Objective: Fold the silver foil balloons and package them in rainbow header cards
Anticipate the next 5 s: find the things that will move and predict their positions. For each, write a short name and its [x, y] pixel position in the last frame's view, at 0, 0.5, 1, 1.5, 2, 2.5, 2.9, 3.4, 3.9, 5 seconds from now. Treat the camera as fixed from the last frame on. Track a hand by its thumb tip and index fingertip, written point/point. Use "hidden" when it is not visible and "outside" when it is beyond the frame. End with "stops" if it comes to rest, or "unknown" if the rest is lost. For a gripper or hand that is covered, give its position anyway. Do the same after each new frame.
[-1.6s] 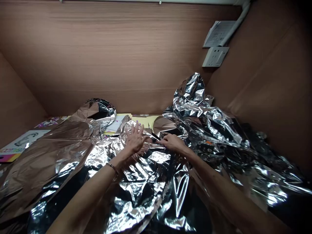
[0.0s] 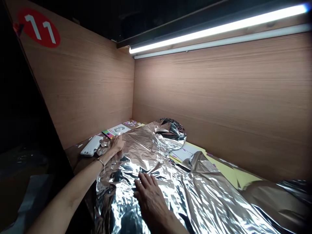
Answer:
silver foil balloon: [151, 179] [154, 175] [156, 174] [158, 173] [160, 170] [161, 173] [166, 184] outside outside [161, 226]
left hand: [126, 141]/[123, 138] [131, 137]/[128, 135] [142, 138]/[140, 135] [141, 134]/[139, 132] unknown
right hand: [135, 190]/[134, 180] [136, 191]/[134, 180] [138, 193]/[134, 179] [135, 191]/[134, 178] [136, 190]/[134, 177] [137, 189]/[135, 177] [138, 185]/[137, 174] unknown

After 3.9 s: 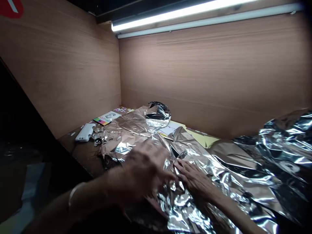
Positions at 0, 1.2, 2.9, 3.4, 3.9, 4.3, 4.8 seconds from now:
silver foil balloon: [173, 185] [153, 179] [193, 172] [188, 172] [189, 175] [190, 171] [194, 173]
left hand: [173, 183]/[174, 171] [104, 167]/[109, 162] [205, 126]/[206, 128] [174, 136]/[168, 140] [168, 140]/[165, 142] [168, 141]/[165, 138] [168, 141]/[164, 137]
right hand: [179, 175]/[174, 165] [148, 158]/[145, 148] unknown

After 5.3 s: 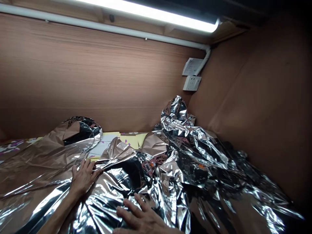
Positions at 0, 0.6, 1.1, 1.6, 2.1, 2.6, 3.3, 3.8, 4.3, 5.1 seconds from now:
silver foil balloon: [132, 194] [136, 204] [144, 221] [145, 209] [144, 213] [152, 211] [131, 217] outside outside outside
left hand: [99, 168]/[97, 165] [102, 164]/[98, 155] [139, 199]/[137, 181] [142, 205]/[138, 181] [141, 204]/[137, 181] [141, 203]/[138, 181] [108, 173]/[124, 172] [91, 167]/[96, 164] [97, 169]/[98, 171] [125, 216]/[128, 193]
right hand: outside outside [141, 201]/[136, 190] [147, 159]/[150, 160] [126, 174]/[122, 166] [157, 164]/[160, 169] [144, 186]/[145, 193] outside [117, 230]/[113, 201] outside

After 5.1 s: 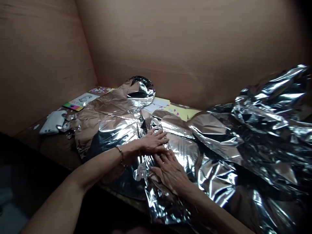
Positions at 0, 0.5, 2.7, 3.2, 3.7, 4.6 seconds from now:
silver foil balloon: [158, 172] [158, 175] [150, 151] [152, 147] [157, 148] [154, 192]
left hand: [167, 151]/[170, 142] [135, 175]/[139, 171] [141, 140]/[139, 152] [152, 139]/[149, 137] [166, 164]/[167, 144] outside/[154, 196]
right hand: [150, 169]/[150, 152] [149, 169]/[151, 152] [162, 153]/[164, 161] unknown

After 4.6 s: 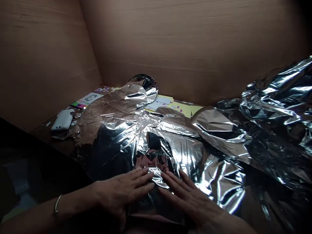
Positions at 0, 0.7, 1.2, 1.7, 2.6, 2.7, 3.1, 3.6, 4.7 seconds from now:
silver foil balloon: [156, 182] [154, 176] [154, 170] [150, 167] [151, 175] [151, 175] [151, 175] [155, 186] [155, 182]
left hand: [131, 232]/[156, 185] [165, 180]/[166, 166] [170, 183]/[171, 153] [170, 182]/[172, 152] [168, 185]/[164, 166] [165, 178]/[158, 166] [167, 167]/[157, 151] [150, 216]/[157, 168] [138, 198]/[149, 180]
right hand: outside/[161, 190] [174, 217]/[153, 175] [173, 139]/[171, 131] [154, 128]/[156, 132] [161, 145]/[153, 144] [159, 149]/[153, 149] [161, 158]/[152, 152] [183, 202]/[163, 183] [174, 187]/[160, 173]

